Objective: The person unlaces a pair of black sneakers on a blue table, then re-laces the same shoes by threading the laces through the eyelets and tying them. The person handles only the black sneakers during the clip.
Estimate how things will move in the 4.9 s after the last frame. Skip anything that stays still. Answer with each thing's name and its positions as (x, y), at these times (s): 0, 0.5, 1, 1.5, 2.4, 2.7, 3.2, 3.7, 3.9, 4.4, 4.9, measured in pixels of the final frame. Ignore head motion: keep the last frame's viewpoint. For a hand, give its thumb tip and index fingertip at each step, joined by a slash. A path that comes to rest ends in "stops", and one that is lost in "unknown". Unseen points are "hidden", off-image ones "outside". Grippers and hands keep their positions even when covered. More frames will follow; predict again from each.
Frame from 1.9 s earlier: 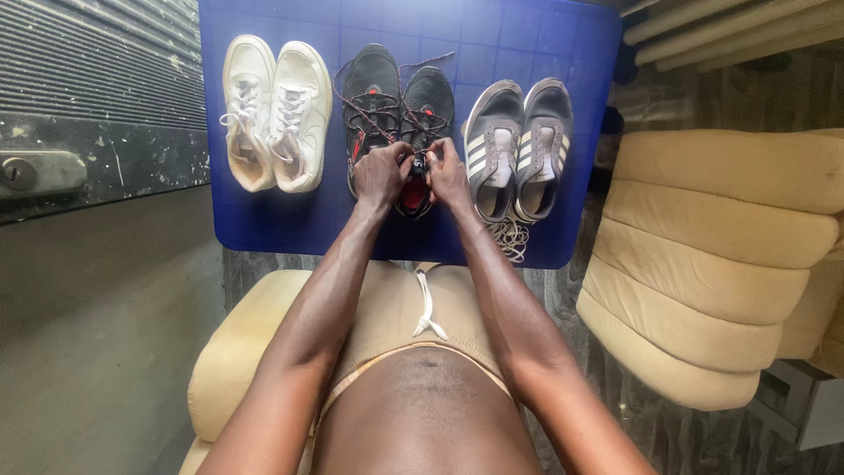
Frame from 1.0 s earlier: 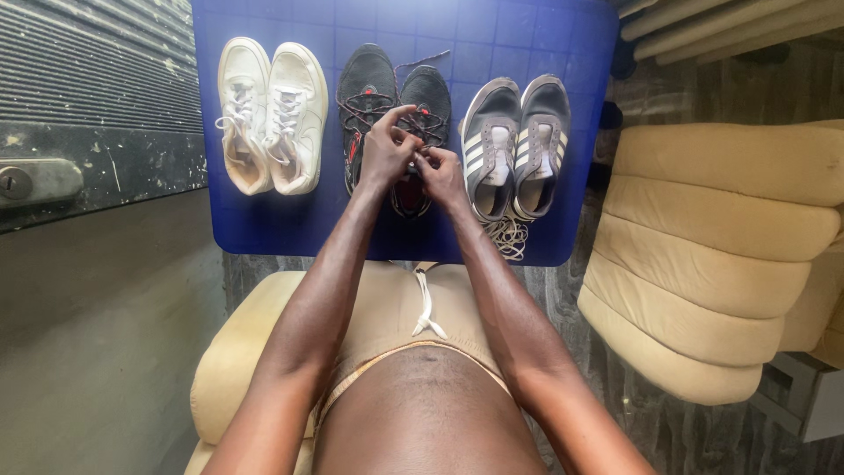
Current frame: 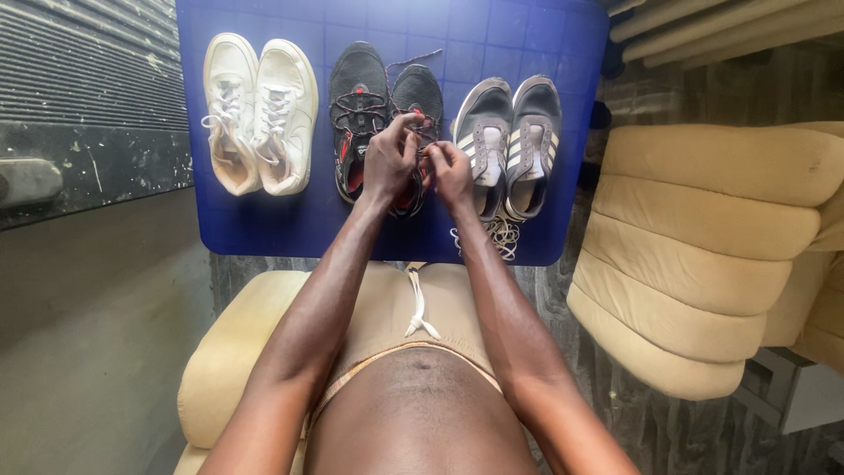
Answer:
black and red speckled shoelace: (422, 129) (416, 125) (422, 124) (403, 127) (416, 129) (413, 127) (415, 130) (414, 128) (418, 131) (411, 131) (415, 137)
left hand: (414, 134)/(418, 116) (420, 143)/(424, 133) (429, 139)/(429, 141) (367, 90)/(377, 89) (399, 131)/(402, 120) (416, 162)/(421, 150) (420, 159)/(420, 152) (418, 159)/(416, 150) (417, 162)/(418, 155) (430, 140)/(433, 147) (447, 178)/(442, 174)
right hand: (433, 149)/(424, 151) (420, 152)/(411, 152) (414, 158)/(411, 167) (408, 170)/(427, 154) (425, 164)/(431, 155) (431, 167)/(428, 145) (425, 158)/(430, 153) (424, 157)/(427, 152) (441, 149)/(441, 146) (438, 165)/(436, 158) (441, 160)/(436, 167)

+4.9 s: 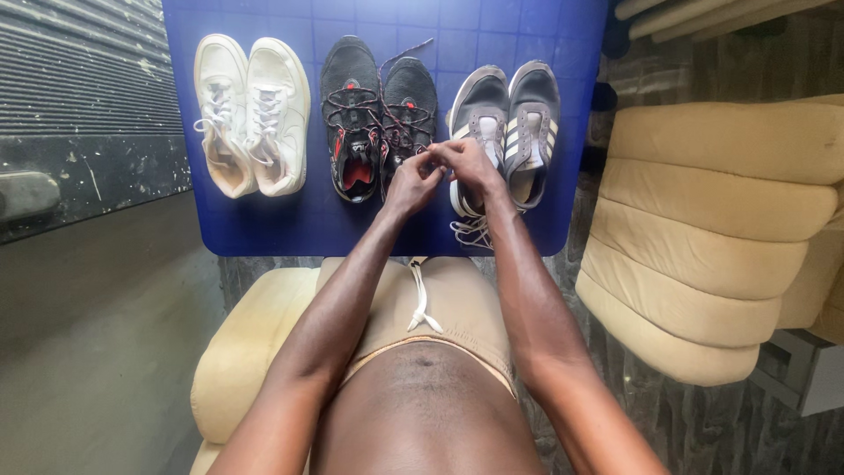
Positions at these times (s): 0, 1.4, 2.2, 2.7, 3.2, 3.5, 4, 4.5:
left hand: (441, 167)/(437, 163) (451, 191)/(454, 203) (432, 162)/(439, 179) (434, 186)/(441, 197) (397, 145)/(395, 133) (399, 145)/(392, 143) (381, 131)/(380, 131) (396, 136)/(383, 162)
right hand: (435, 149)/(431, 155) (435, 165)/(439, 169) (445, 154)/(443, 177) (432, 160)/(432, 169) (435, 187)/(434, 183) (430, 174)/(429, 155) (395, 158)/(397, 132) (382, 165)/(380, 162)

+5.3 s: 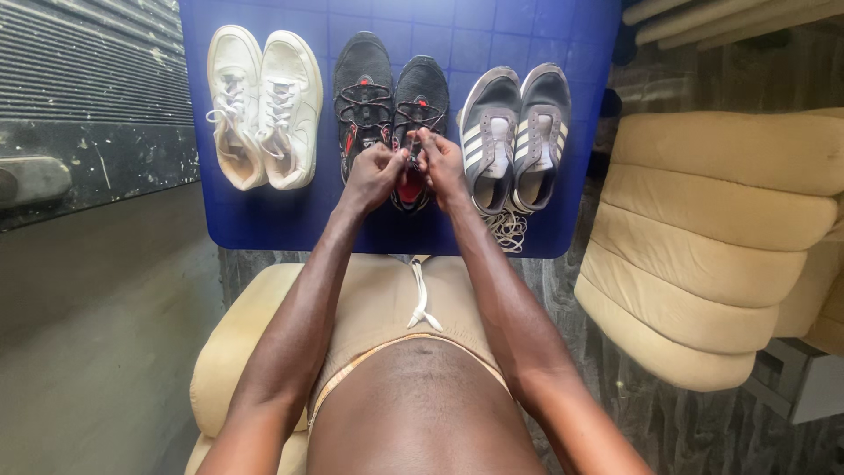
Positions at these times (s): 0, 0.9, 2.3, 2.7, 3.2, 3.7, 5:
black and red speckled shoelace: (417, 119) (402, 111) (429, 124) (430, 122) (429, 120) (421, 116) (424, 99)
left hand: (406, 152)/(403, 175) (342, 54)/(385, 84) (426, 124)/(426, 122) (431, 122)/(429, 120) (430, 134)/(432, 135) (436, 133)/(430, 136) (438, 112)/(432, 111)
right hand: (424, 132)/(408, 137) (405, 157)/(403, 144) (450, 150)/(449, 137) (438, 124)/(440, 115) (441, 124)/(445, 125) (431, 117)/(433, 118) (433, 85)/(432, 84)

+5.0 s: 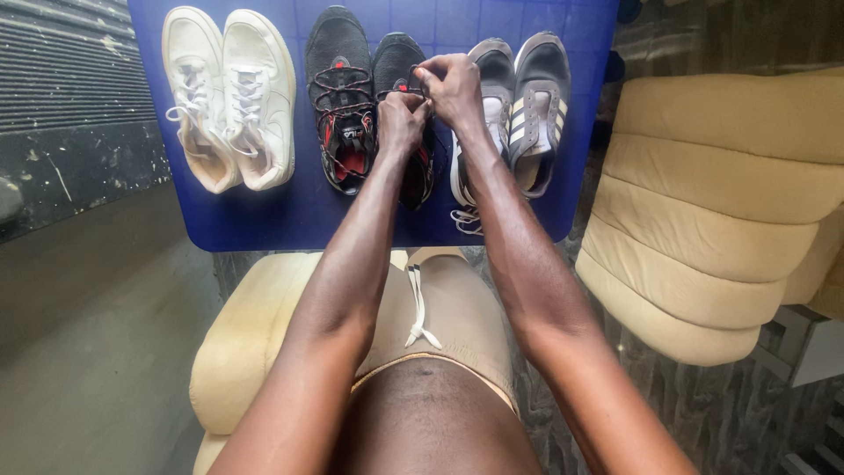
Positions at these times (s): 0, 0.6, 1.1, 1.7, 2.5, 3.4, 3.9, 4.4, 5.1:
black and red speckled shoelace: (414, 87) (421, 86) (412, 73) (412, 66) (418, 74) (407, 69) (410, 45) (429, 61) (428, 72)
left hand: (430, 101)/(424, 99) (420, 83)/(422, 90) (420, 96)/(421, 95) (421, 89)/(420, 74) (419, 92)/(419, 94) (406, 81)/(410, 81) (402, 30)/(408, 24) (439, 14)/(440, 20) (387, 104)/(384, 95)
right hand: (423, 71)/(422, 70) (436, 89)/(431, 86) (425, 84)/(424, 75) (434, 86)/(429, 81) (428, 132)/(434, 113) (426, 139)/(433, 115) (427, 138)/(430, 118) (403, 121)/(398, 100) (395, 105)/(402, 105)

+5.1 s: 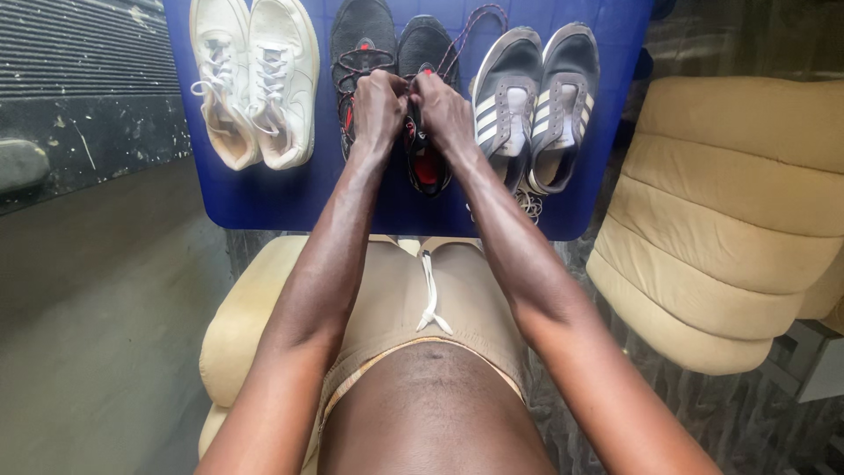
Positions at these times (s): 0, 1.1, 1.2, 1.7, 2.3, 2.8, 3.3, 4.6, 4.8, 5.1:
black and red speckled shoelace: (448, 59) (428, 82) (428, 80) (411, 77) (414, 67) (427, 69) (439, 76) (448, 80) stops
left hand: (405, 90)/(403, 81) (411, 97)/(409, 89) (415, 99)/(411, 91) (400, 29)/(401, 29) (409, 92)/(406, 84) (385, 34)/(386, 31) outside (416, 105)/(422, 90) (417, 109)/(424, 94) (435, 105)/(431, 98)
right hand: (413, 91)/(419, 91) (430, 53)/(427, 59) (427, 50)/(425, 55) (403, 97)/(403, 93) (410, 60)/(409, 56) (408, 121)/(416, 104) (420, 118)/(437, 91) (435, 116)/(443, 102) (438, 108)/(448, 99) (441, 100)/(448, 95)

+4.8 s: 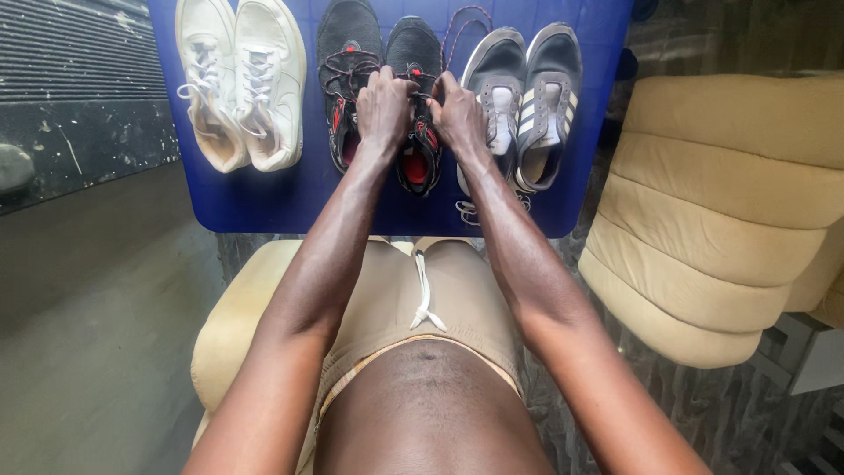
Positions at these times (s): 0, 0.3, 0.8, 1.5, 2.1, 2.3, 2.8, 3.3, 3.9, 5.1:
black and red speckled shoelace: (438, 71) (440, 71) (446, 64) (444, 76) (442, 79) (446, 80) (451, 60) (452, 55) (447, 76) (414, 72)
left hand: (408, 100)/(414, 85) (425, 96)/(422, 89) (446, 95)/(441, 99) (446, 95)/(437, 99) (436, 81)/(439, 75) (442, 99)/(439, 96) (494, 76)/(489, 74) (490, 69)/(489, 65) (400, 98)/(402, 96) (366, 46)/(384, 57)
right hand: (428, 99)/(438, 91) (432, 91)/(438, 87) (434, 112)/(426, 100) (464, 75)/(452, 86) (469, 65)/(456, 81) (482, 43)/(462, 59) (495, 71)/(472, 67) (481, 65)/(475, 59) (458, 81)/(445, 89) (403, 77)/(396, 92)

